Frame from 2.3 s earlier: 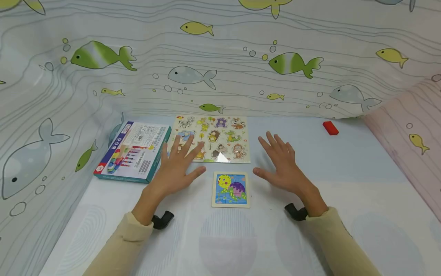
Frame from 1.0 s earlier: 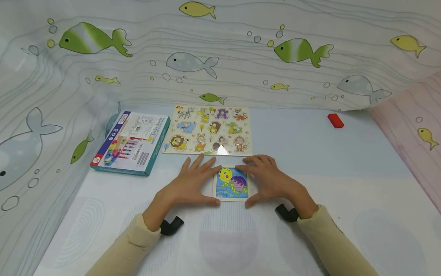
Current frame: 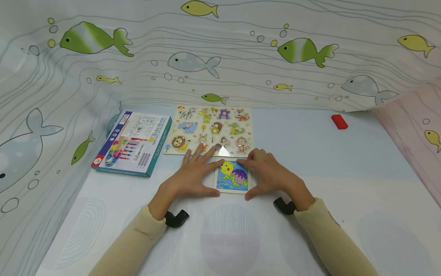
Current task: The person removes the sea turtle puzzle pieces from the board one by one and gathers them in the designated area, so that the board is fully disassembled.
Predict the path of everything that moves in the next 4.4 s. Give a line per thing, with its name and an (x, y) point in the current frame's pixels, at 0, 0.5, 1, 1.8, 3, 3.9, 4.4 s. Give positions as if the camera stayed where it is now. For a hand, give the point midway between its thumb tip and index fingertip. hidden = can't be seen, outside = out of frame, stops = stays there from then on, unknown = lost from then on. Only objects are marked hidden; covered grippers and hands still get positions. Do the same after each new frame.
turtle face corner puzzle piece: (225, 166) (225, 167) (225, 167) (233, 169) stops
blue and yellow edge puzzle piece: (233, 166) (233, 166) (234, 168) (239, 175) stops
right hand: (237, 181) (237, 182) (237, 182) (241, 185) (231, 173) stops

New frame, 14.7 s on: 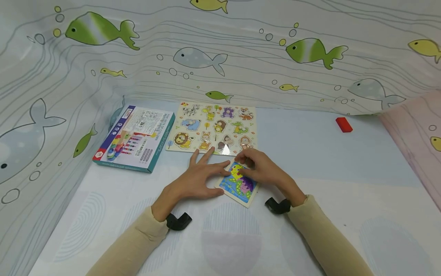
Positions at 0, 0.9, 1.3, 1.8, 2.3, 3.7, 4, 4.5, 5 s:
turtle face corner puzzle piece: (236, 169) (236, 169) (236, 169) (236, 168) (237, 168) (238, 163) (245, 156) (255, 151) (271, 144)
right hand: (234, 168) (231, 169) (231, 169) (230, 168) (231, 168) (234, 160) (241, 154) (252, 148) (268, 140)

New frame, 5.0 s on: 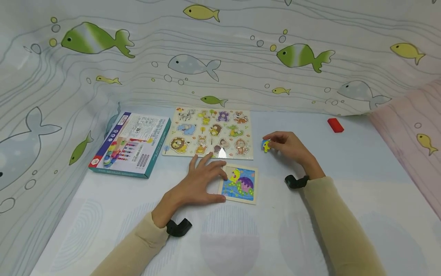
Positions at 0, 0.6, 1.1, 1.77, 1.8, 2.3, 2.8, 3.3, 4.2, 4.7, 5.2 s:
turtle face corner puzzle piece: (266, 146) (268, 142) (268, 142) (264, 135) stops
right hand: (263, 142) (265, 139) (264, 144) (260, 136) (260, 136) (260, 135) (262, 135) (262, 134) (238, 165) (229, 177) (229, 176)

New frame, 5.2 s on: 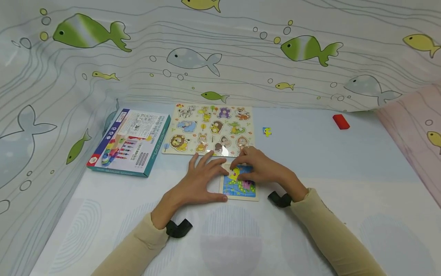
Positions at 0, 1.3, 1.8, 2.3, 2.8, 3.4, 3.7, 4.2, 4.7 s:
blue and yellow edge puzzle piece: (238, 171) (239, 171) (238, 171) (238, 170) (238, 171) (239, 170) (239, 169) (239, 165) (263, 140)
right hand: (230, 176) (231, 175) (234, 172) (234, 169) (235, 170) (235, 170) (235, 169) (238, 163) (262, 139)

